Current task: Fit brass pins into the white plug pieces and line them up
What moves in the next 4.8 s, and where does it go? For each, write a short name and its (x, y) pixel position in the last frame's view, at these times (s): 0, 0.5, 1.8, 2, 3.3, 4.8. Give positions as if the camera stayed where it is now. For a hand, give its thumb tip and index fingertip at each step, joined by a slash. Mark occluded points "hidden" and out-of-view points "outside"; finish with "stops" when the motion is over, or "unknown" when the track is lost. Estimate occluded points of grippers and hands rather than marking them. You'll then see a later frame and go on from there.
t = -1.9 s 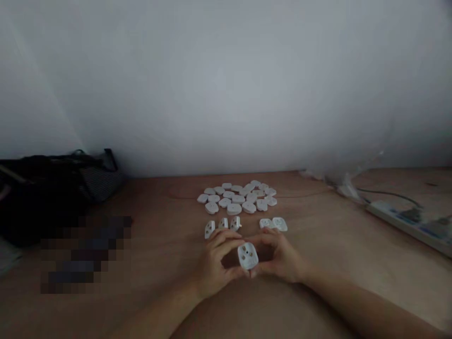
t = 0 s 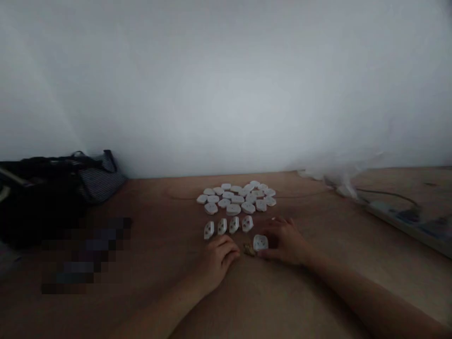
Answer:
white plug piece: (261, 244) (251, 251) (263, 238) (261, 240) (251, 259) (249, 259)
left hand: (237, 251)/(240, 257) (236, 249)/(240, 249) (245, 266)/(256, 254) (241, 261)/(246, 260) (241, 256)/(248, 257) (251, 278)/(243, 250)
right hand: (260, 255)/(260, 238) (253, 266)/(246, 245) (264, 248)/(260, 228) (263, 253)/(258, 233) (254, 278)/(246, 246) (252, 276)/(248, 233)

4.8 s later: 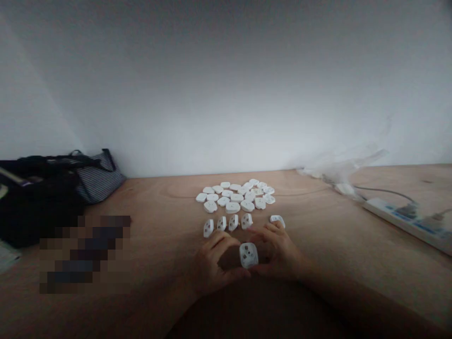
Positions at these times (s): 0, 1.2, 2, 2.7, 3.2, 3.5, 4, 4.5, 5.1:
white plug piece: (249, 255) (247, 256) (246, 254) (245, 253) (245, 252) (247, 252) (260, 229) (257, 221) (258, 221)
white plug piece: (278, 220) (278, 220) (278, 220) (278, 220) (278, 220) (278, 220) (278, 220) (277, 227) (276, 233)
left hand: (250, 274)/(243, 247) (250, 275)/(247, 244) (248, 273)/(245, 241) (250, 273)/(247, 241) (249, 269)/(245, 241) (251, 273)/(247, 239) (249, 270)/(246, 239) (250, 283)/(259, 251) (247, 273)/(253, 249)
right hand: (252, 273)/(247, 231) (265, 258)/(266, 259) (255, 250)/(256, 253) (251, 254)/(256, 260) (253, 274)/(248, 259) (252, 276)/(246, 239) (259, 240)/(259, 222) (255, 229)/(253, 210) (277, 240)/(274, 228)

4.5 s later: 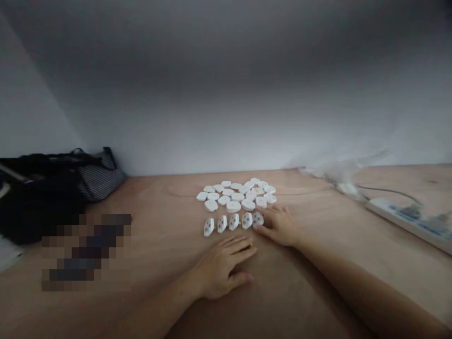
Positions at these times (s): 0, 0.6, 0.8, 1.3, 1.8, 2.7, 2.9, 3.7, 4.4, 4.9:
white plug piece: (278, 227) (277, 232) (268, 248) (257, 250) (254, 253) (251, 252) (251, 253) (254, 250) (254, 252) (249, 256)
brass pin: hidden hidden hidden (238, 249) (241, 249) (244, 253) (245, 254) (250, 251) (249, 253) (243, 256)
left hand: (251, 283)/(260, 250) (247, 273)/(254, 248) (245, 265)/(251, 251) (241, 255)/(243, 242) (235, 246)/(235, 246) (243, 255)/(248, 257) (245, 257)/(250, 258) (239, 253)/(245, 245) (235, 242)/(236, 244) (243, 250)/(244, 248)
right hand: (256, 228)/(254, 209) (278, 239)/(275, 227) (270, 262)/(265, 243) (263, 268)/(253, 243) (256, 271)/(250, 247) (251, 271)/(248, 248) (251, 271)/(247, 248) (256, 266)/(252, 244) (256, 270)/(250, 246) (250, 276)/(244, 248)

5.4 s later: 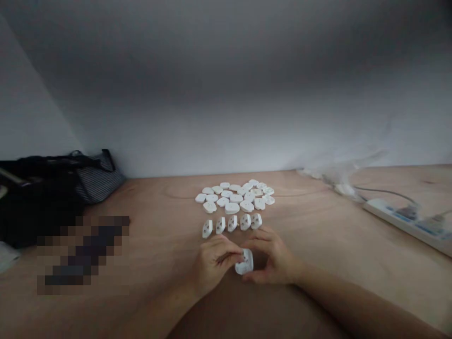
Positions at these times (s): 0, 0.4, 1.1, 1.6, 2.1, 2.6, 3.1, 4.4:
white plug piece: (244, 262) (247, 260) (243, 257) (236, 247) (236, 247) (244, 262) (243, 255) (241, 255)
brass pin: hidden hidden (240, 258) (233, 248) (232, 249) (242, 260) (239, 255) (238, 254)
brass pin: (242, 253) (242, 253) (241, 251) (233, 241) (233, 241) (243, 253) (241, 249) (239, 248)
brass pin: hidden hidden hidden hidden hidden hidden (253, 246) (246, 253)
left hand: (245, 257)/(244, 255) (245, 262)/(249, 250) (246, 279)/(245, 242) (239, 261)/(236, 237) (240, 261)/(237, 237) (245, 280)/(248, 246) (244, 272)/(243, 241) (245, 269)/(243, 241)
right hand: (245, 284)/(239, 253) (246, 279)/(242, 251) (246, 278)/(245, 249) (246, 274)/(238, 258) (248, 266)/(240, 258) (254, 252)/(254, 257) (255, 246)/(256, 247) (249, 257)/(247, 253)

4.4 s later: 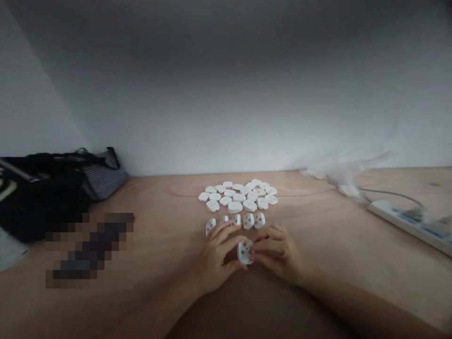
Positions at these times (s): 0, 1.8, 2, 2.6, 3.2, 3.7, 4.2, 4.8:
white plug piece: (246, 252) (271, 220) stops
white plug piece: (210, 226) (210, 226) (210, 226) (210, 226) (211, 226) (218, 233) (236, 245) (236, 244)
left hand: (250, 267)/(248, 239) (247, 275)/(255, 249) unknown
right hand: (253, 255)/(251, 251) (272, 222)/(276, 202) (273, 237)/(268, 223) (266, 275)/(250, 244) stops

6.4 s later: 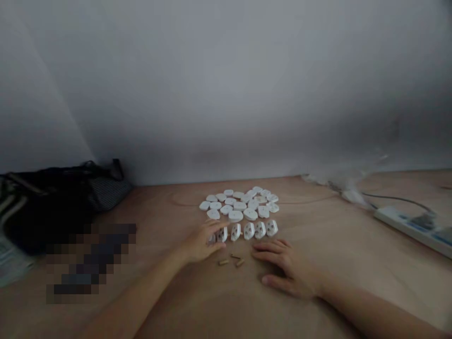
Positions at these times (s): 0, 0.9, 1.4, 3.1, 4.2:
white plug piece: (222, 234) (253, 258) (254, 257) hidden (259, 257)
left hand: (224, 245)/(232, 225) (259, 276)/(251, 239) (260, 271)/(256, 236) (255, 257)/(255, 252) (244, 271)/(242, 245)
right hand: (267, 286)/(252, 256) (265, 271)/(257, 246) (252, 276)/(249, 252) unknown

